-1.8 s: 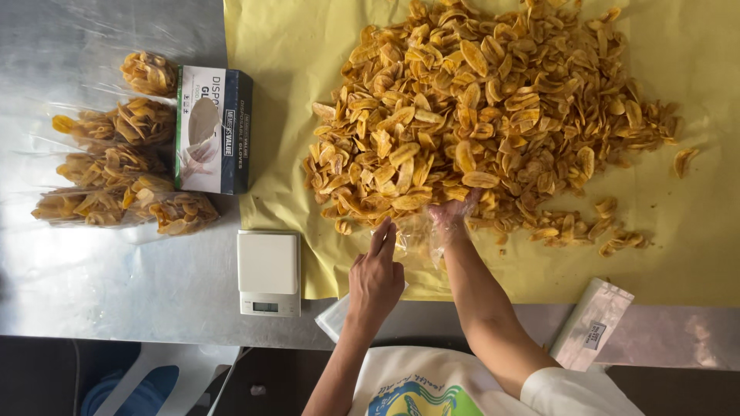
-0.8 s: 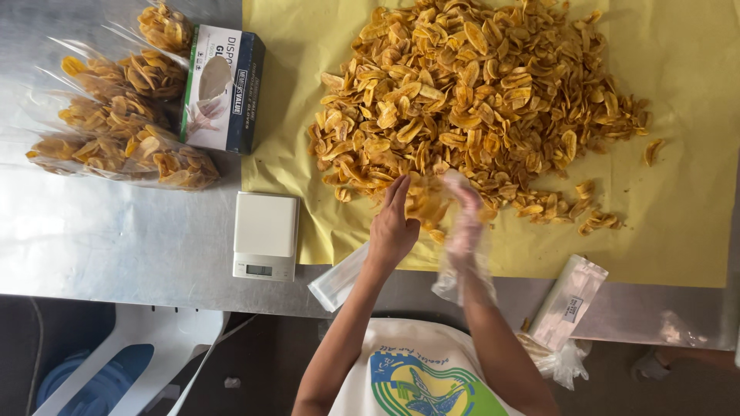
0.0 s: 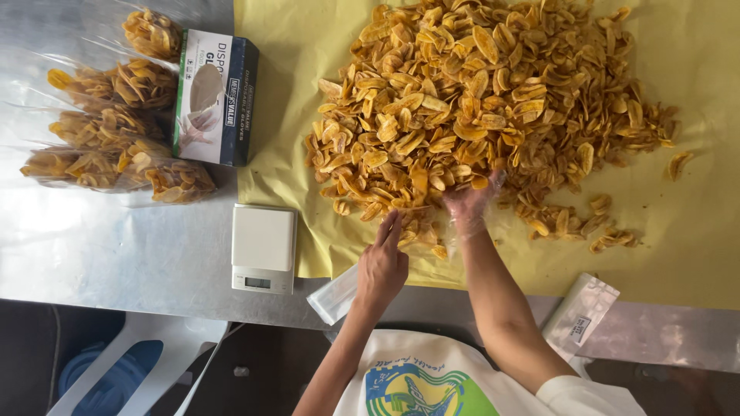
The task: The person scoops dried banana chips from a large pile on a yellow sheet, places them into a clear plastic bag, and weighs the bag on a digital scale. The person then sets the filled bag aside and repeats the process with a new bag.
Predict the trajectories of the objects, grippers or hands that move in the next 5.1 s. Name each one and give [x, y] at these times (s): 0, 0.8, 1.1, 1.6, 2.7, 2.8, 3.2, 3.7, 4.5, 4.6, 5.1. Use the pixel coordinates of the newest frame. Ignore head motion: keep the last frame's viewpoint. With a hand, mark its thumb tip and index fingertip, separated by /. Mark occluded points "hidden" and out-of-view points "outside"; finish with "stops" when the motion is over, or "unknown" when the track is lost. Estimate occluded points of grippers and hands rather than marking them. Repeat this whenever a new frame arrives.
clear plastic bag for banana chips: [416, 229] [406, 241] [371, 247] [279, 245] [271, 240] [271, 240] [271, 240] [271, 240] [271, 240] [271, 240] [260, 235]
handful of banana chips: hidden hidden hidden hidden [413, 219] [374, 238] [259, 238] hidden hidden hidden hidden
left hand: [396, 255]/[397, 215] [389, 263]/[385, 222] [350, 277]/[344, 242] [262, 261]/[258, 229] [242, 309]/[233, 293] [247, 317]/[238, 300] [248, 333]/[236, 318] [306, 313]/[298, 299] [295, 326]/[288, 312] [296, 330]/[290, 316] [245, 251]/[227, 226]
right hand: [500, 171]/[470, 160] [444, 260]/[435, 226] [507, 245]/[504, 233] [492, 204]/[505, 196] [399, 212]/[405, 199] [360, 237]/[362, 212] [254, 251]/[255, 225] [368, 183]/[369, 169] [226, 248]/[232, 242] [231, 241]/[235, 239] [340, 240]/[345, 228]

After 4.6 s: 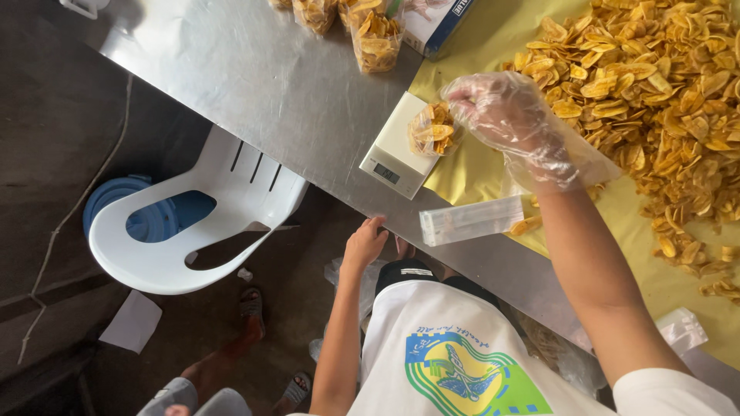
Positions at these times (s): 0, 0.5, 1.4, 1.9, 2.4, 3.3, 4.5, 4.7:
clear plastic bag for banana chips: [432, 129] [429, 123] [331, 49] stops
clear plastic bag for banana chips: hidden hidden hidden hidden hidden [473, 231] [501, 218] [500, 192]
left hand: [386, 232]/[385, 217] [412, 127]/[417, 94] [489, 248]/[494, 211] [484, 247]/[486, 235] [485, 240]/[489, 229] [493, 234]/[495, 218] [508, 218]/[501, 222] [539, 238]/[535, 236]
right hand: [459, 96]/[455, 98] [552, 154]/[549, 150] [562, 261]/[568, 253] [556, 226]/[554, 221] [555, 265]/[553, 261] [544, 276]/[536, 276] [510, 223]/[507, 220] [501, 230]/[500, 220]

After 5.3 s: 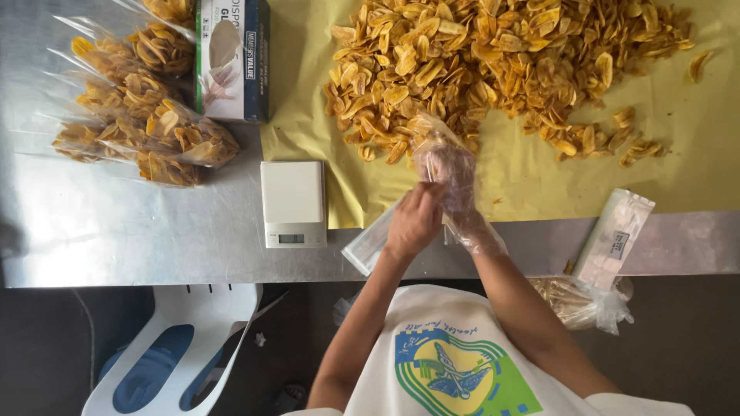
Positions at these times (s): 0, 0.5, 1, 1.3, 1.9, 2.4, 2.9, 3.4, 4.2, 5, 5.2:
clear plastic bag for banana chips: [437, 156] [470, 174] [459, 139] [467, 131] [468, 139] [450, 143] [439, 146] [430, 153] [404, 159] [312, 187] [311, 179]
handful of banana chips: hidden hidden hidden [517, 86] [531, 108] hidden hidden hidden hidden hidden hidden
left hand: [440, 211]/[439, 198] [460, 170]/[471, 167] [447, 137]/[448, 93] [460, 135]/[454, 89] [464, 137]/[450, 93] [432, 146]/[421, 92] [417, 162]/[413, 107] [423, 176]/[417, 127] [392, 191]/[378, 140] [292, 204]/[280, 171] [292, 196]/[282, 175]
right hand: [434, 156]/[431, 154] [559, 157]/[542, 159] [571, 80]/[549, 87] [548, 73]/[513, 71] [564, 107]/[541, 91] [537, 100]/[505, 82] [480, 156]/[442, 178] [485, 104]/[472, 107] [507, 101]/[511, 89] [547, 148]/[556, 140] [559, 122]/[576, 118]

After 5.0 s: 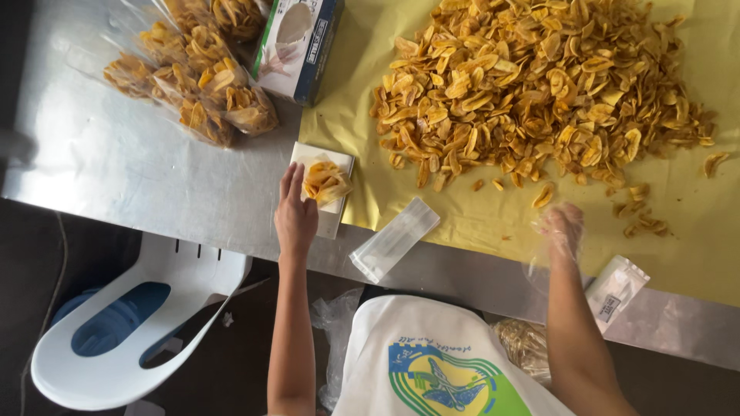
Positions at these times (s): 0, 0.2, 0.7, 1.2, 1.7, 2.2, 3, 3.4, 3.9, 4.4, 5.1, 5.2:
handful of banana chips: hidden hidden hidden [475, 168] [306, 134] [312, 169] hidden hidden hidden hidden hidden hidden
left hand: [305, 195]/[303, 161] [307, 188]/[303, 166] [293, 191]/[287, 173] [281, 228]/[275, 214] [286, 230]/[279, 214] [294, 228]/[287, 214] [278, 255]/[269, 241] [276, 259]/[269, 247] [284, 250]/[275, 237] [290, 252]/[283, 239] stops
right hand: [551, 203]/[560, 198] [567, 183]/[583, 182] [489, 157]/[513, 137] [477, 160]/[480, 157] [307, 135]/[313, 130] [309, 168]/[298, 152] [464, 179]/[488, 157] [485, 180]/[489, 177] [306, 174]/[305, 166] [501, 156]/[507, 149] [491, 156]/[503, 158] [487, 160]/[499, 160]

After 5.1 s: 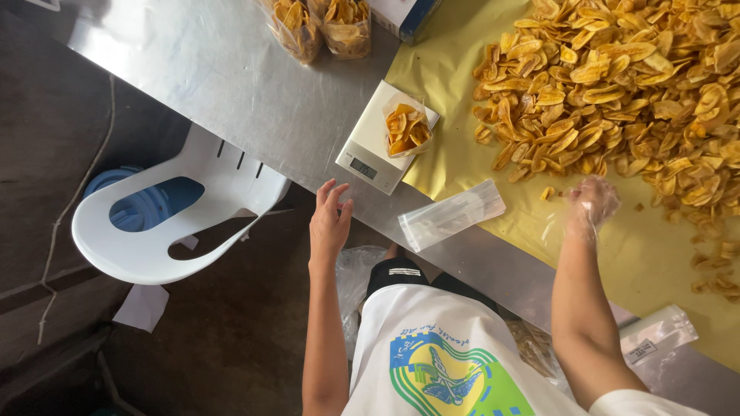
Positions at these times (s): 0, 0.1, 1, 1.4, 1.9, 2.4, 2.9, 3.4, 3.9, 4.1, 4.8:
left hand: [350, 202]/[346, 185] [351, 202]/[346, 186] [360, 206]/[356, 189] [357, 208]/[353, 191] [368, 202]/[364, 185] [359, 203]/[355, 186] [355, 206]/[350, 189] [369, 183]/[365, 165] [371, 178]/[368, 163] [370, 182]/[367, 166] [363, 189]/[359, 173]
right hand: [583, 171]/[593, 178] [575, 174]/[588, 179] [471, 144]/[472, 142] [497, 140]/[492, 136] [540, 204]/[553, 198] [512, 183]/[510, 171] [516, 180]/[513, 172] [428, 133]/[425, 118] [544, 159]/[554, 167] [515, 171]/[537, 176] [525, 179]/[532, 180]

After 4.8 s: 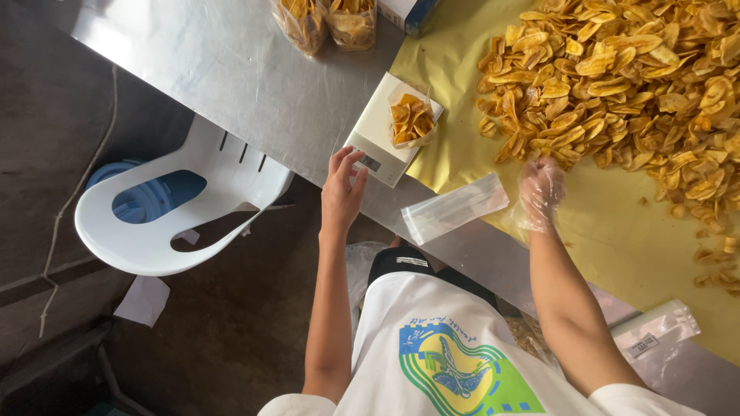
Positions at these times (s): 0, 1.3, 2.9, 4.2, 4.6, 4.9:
clear plastic bag for banana chips: [412, 119] [412, 119] outside hidden hidden hidden
left hand: [366, 170]/[362, 154] [372, 156]/[371, 140] outside [483, 228]/[486, 210] [482, 225]/[485, 210] [484, 226]/[490, 206]
right hand: [529, 163]/[536, 166] [448, 117]/[452, 109] [512, 194]/[500, 188] [536, 278]/[547, 264] [543, 273]/[554, 257] [545, 270]/[553, 253]

